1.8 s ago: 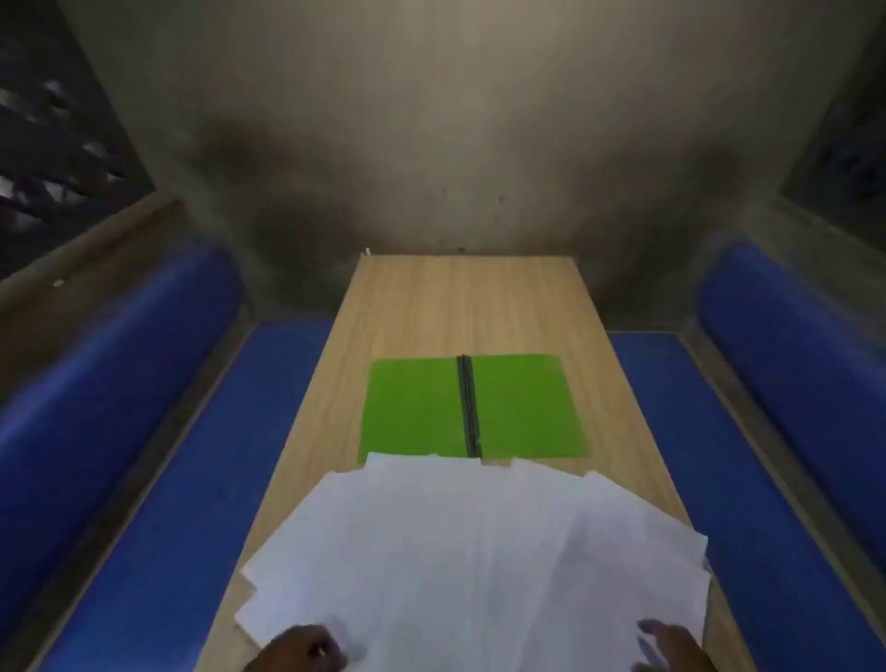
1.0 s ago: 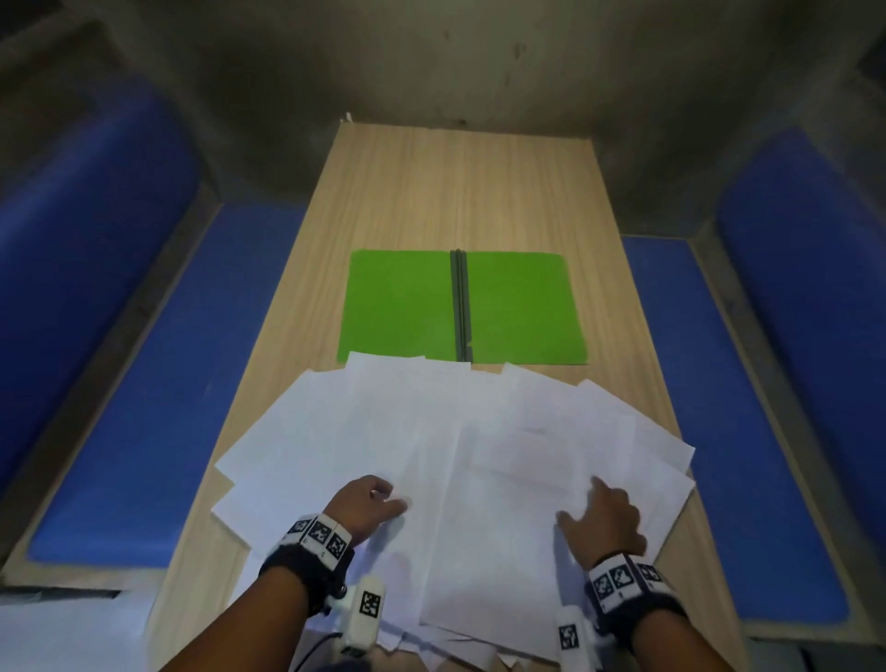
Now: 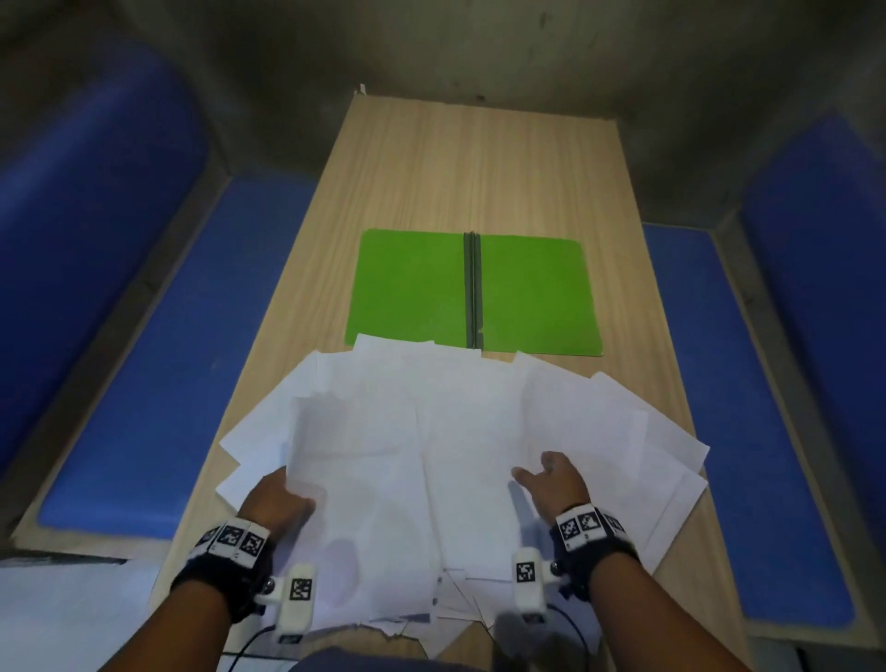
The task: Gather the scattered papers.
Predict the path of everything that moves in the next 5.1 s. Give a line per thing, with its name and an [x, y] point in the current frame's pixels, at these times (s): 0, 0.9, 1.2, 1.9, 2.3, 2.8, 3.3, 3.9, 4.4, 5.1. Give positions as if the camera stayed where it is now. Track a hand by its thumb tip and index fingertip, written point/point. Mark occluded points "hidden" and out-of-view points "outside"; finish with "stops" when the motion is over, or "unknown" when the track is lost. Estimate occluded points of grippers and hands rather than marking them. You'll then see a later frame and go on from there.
stack of white paper sheets: [360, 506] [275, 523] [279, 534] [266, 521] [288, 528] [324, 533] [335, 521] [330, 518] [265, 530] [251, 523]
bunch of white paper sheets: [478, 478] [536, 406] [395, 495] [507, 469] [549, 500] [508, 478] [534, 478] [550, 466] [487, 429] [411, 490]
left hand: [311, 505]/[313, 493] [225, 535]/[228, 521] [238, 541]/[243, 523] [219, 536]/[221, 512] [237, 538]/[245, 515] [283, 533]/[290, 518] [285, 526]/[287, 510] [277, 528]/[282, 508] [220, 550]/[227, 536] [210, 541]/[213, 519]
right hand: [513, 467]/[543, 456] [565, 426]/[562, 425] [434, 450]/[453, 436] [555, 471]/[559, 466] [590, 510]/[611, 510] [545, 507]/[558, 494] [577, 505]/[583, 491] [567, 502]/[577, 492] [505, 454]/[516, 463] [448, 484]/[455, 465]

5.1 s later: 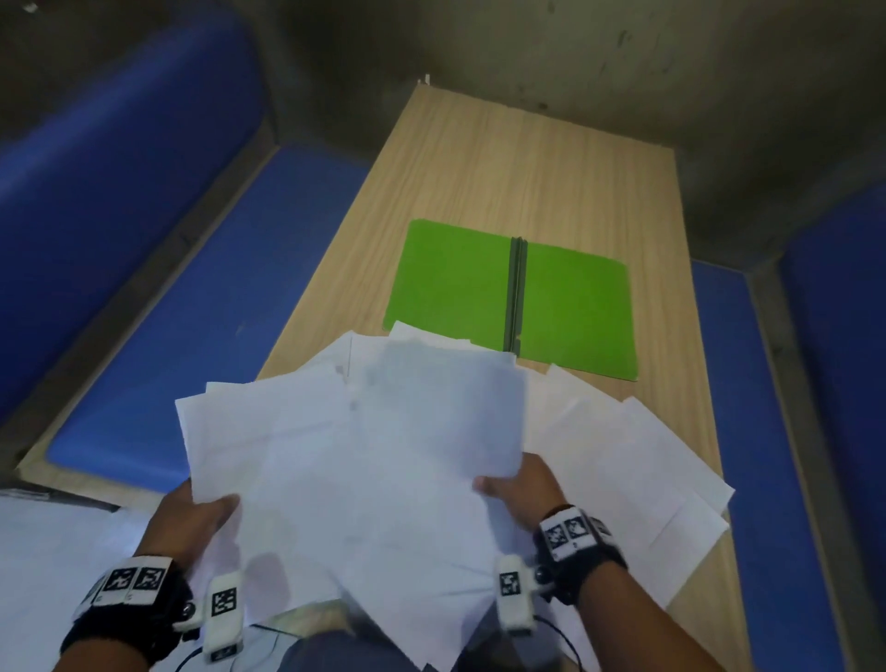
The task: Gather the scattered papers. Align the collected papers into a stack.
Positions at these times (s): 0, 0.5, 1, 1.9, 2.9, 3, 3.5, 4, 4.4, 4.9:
stack of white paper sheets: [277, 492] [297, 494] [271, 448] [552, 391] [541, 460] [551, 458] [540, 442] [530, 457] [535, 477] [456, 465]
bunch of white paper sheets: [436, 485] [459, 494] [574, 462] hidden hidden hidden hidden hidden hidden hidden
left hand: [233, 503]/[238, 482] [256, 509]/[259, 489] [228, 465]/[219, 450] [474, 436]/[445, 393] [498, 413]/[468, 374] [494, 383]/[479, 374] [503, 448]/[470, 378] [491, 444]/[478, 419] [490, 474]/[480, 440] [426, 453]/[401, 461]
right hand: [476, 484]/[484, 467] [505, 496]/[535, 471] [600, 511]/[600, 492] [586, 480]/[594, 459] [628, 463]/[646, 441] [673, 443]/[650, 435] [562, 469]/[604, 423] [570, 474]/[588, 454] [561, 492]/[572, 471] [603, 512]/[639, 516]

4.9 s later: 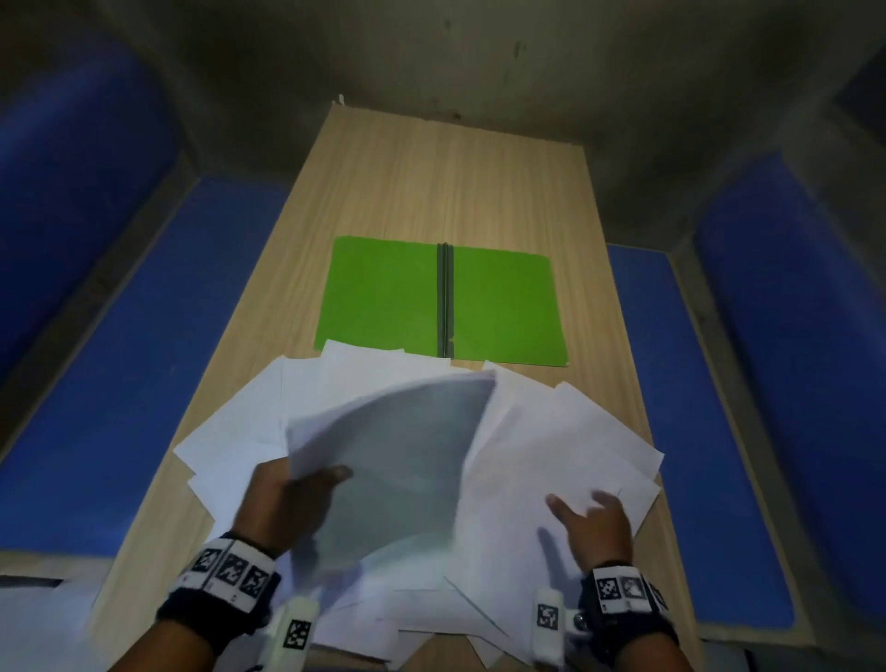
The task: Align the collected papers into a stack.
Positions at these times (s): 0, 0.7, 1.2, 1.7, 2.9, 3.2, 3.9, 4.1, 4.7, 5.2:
stack of white paper sheets: [388, 474] [333, 470] [339, 482] [317, 477] [292, 473] [304, 479] [304, 484] [304, 487] [299, 493] [300, 495]
bunch of white paper sheets: [554, 485] [560, 512] [552, 512] [672, 506] [488, 505] [467, 523] [496, 497] [469, 491] [563, 470] [655, 404]
left hand: [353, 467]/[332, 479] [301, 482]/[278, 489] [304, 492]/[279, 501] [283, 489]/[265, 495] [263, 490]/[242, 502] [281, 493]/[261, 504] [280, 499]/[257, 512] [279, 502]/[258, 513] [267, 504]/[247, 518] [270, 508]/[253, 515]
right hand: [539, 496]/[577, 493] [590, 525]/[611, 523] [573, 527]/[596, 533] [695, 528]/[700, 550] [521, 502]/[539, 491] [479, 515]/[518, 505] [528, 470]/[560, 482] [492, 476]/[526, 473] [608, 494]/[619, 492] [690, 465]/[686, 490]

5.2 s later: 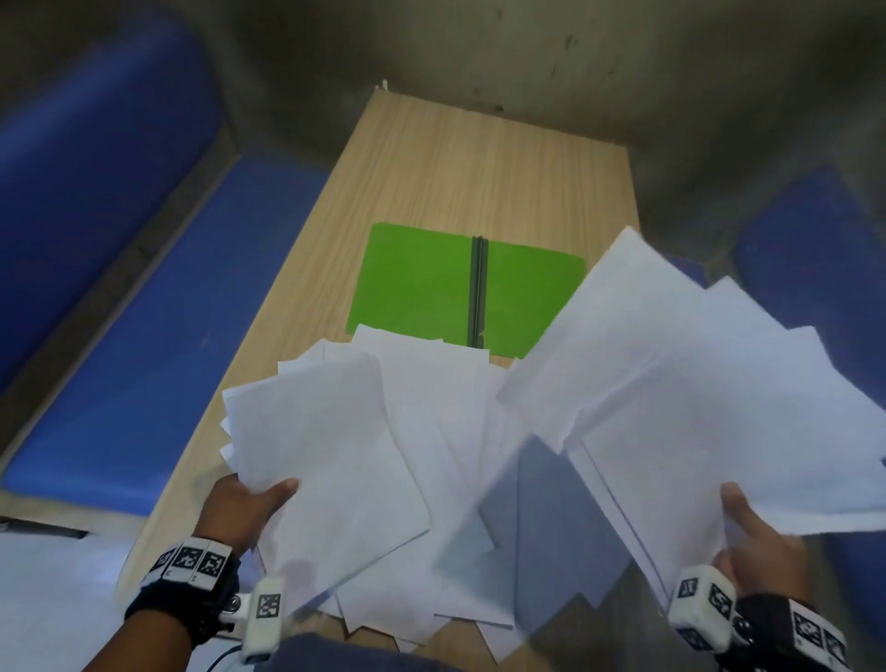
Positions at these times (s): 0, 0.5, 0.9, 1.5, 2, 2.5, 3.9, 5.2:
stack of white paper sheets: [327, 474] [363, 514] [336, 501] [396, 523] [320, 502] [266, 484] [224, 483] [242, 480]
bunch of white paper sheets: [692, 416] [468, 502] [577, 432] hidden hidden hidden hidden hidden
bunch of white paper sheets: hidden hidden hidden hidden [441, 460] [425, 464] [460, 523] [541, 428]
left hand: [298, 484]/[281, 489] [334, 473]/[327, 480] [286, 493]/[288, 485] [310, 457]/[350, 474] [287, 508]/[274, 486] [231, 503]/[225, 480] [193, 504]/[178, 483] [214, 495]/[196, 474]
right hand: [727, 480]/[718, 506] [502, 495]/[512, 481] [604, 452]/[616, 458] [451, 492]/[459, 462] [437, 460]/[468, 439] [461, 458]/[462, 444] [522, 498]/[525, 492] [566, 423]/[580, 419]

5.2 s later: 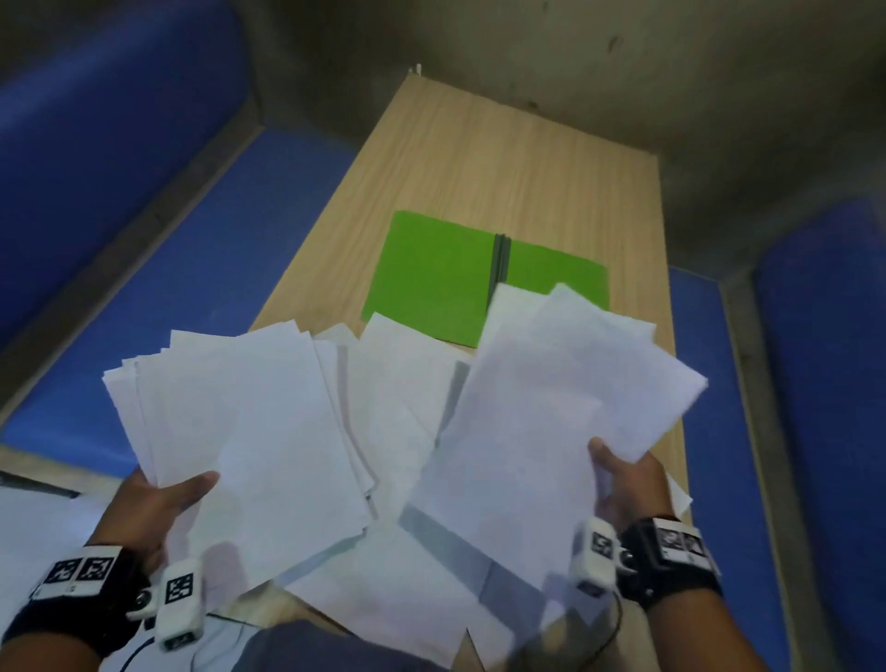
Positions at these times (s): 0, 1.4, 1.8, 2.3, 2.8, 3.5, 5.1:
stack of white paper sheets: [246, 460] [143, 436] [125, 439] [135, 405] [440, 479] [498, 426] [501, 434]
bunch of white paper sheets: [554, 436] [461, 509] [394, 543] [407, 516] hidden hidden hidden
left hand: [218, 473]/[201, 449] [111, 467]/[94, 452] [90, 472]/[68, 455] [118, 431]/[91, 414] [389, 479]/[400, 464] [454, 429]/[437, 398] [469, 430]/[441, 374]
right hand: [582, 434]/[594, 431] [479, 447]/[501, 454] [423, 515]/[424, 468] [479, 491]/[482, 484] [488, 469]/[504, 441] [525, 451]/[549, 426] [529, 443]/[550, 424]

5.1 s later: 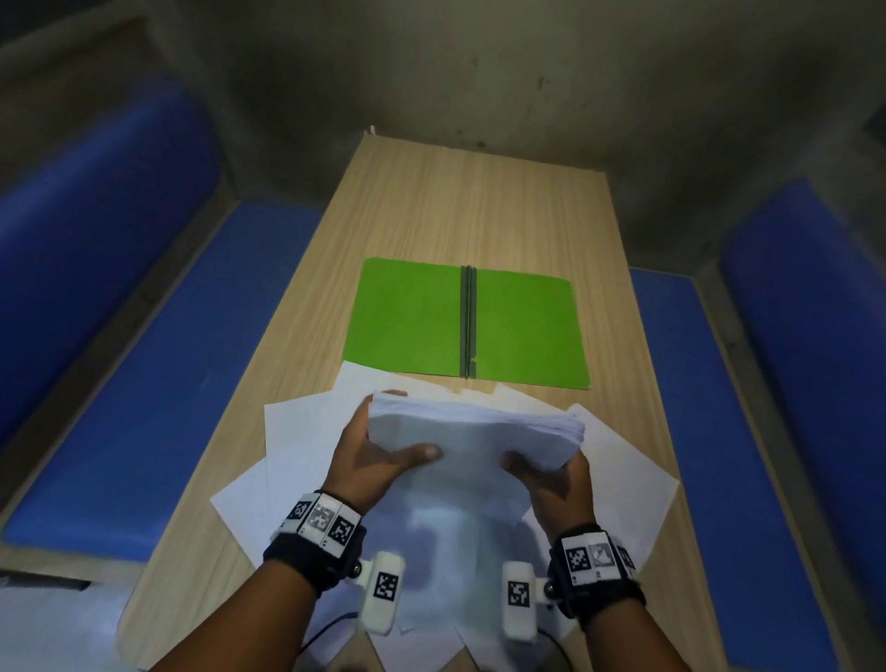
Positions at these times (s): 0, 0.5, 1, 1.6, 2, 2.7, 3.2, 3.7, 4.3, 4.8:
stack of white paper sheets: [473, 454] [477, 464] [472, 457] [322, 471] [313, 482] [307, 484] [309, 491] [323, 493] [289, 489] [278, 494]
few white paper sheets: [623, 492] [623, 492] [623, 492] [623, 492] [623, 492] [583, 491] [572, 484] [517, 481] [577, 430] [382, 468]
left hand: [440, 455]/[410, 406] [443, 484]/[428, 455] [433, 486]/[420, 461] [294, 484]/[282, 495] [287, 496]/[274, 510] [286, 504]/[267, 522] [287, 506]/[271, 521] [298, 505]/[282, 520] [263, 507]/[250, 518] [272, 510]/[260, 527]
right hand: [502, 459]/[521, 438] [484, 483]/[506, 477] [488, 497]/[503, 490] [454, 459]/[489, 479] [475, 469]/[498, 476] [591, 524]/[613, 535] [604, 502]/[628, 498] [540, 501]/[566, 501] [615, 457]/[632, 452] [411, 466]/[441, 462]

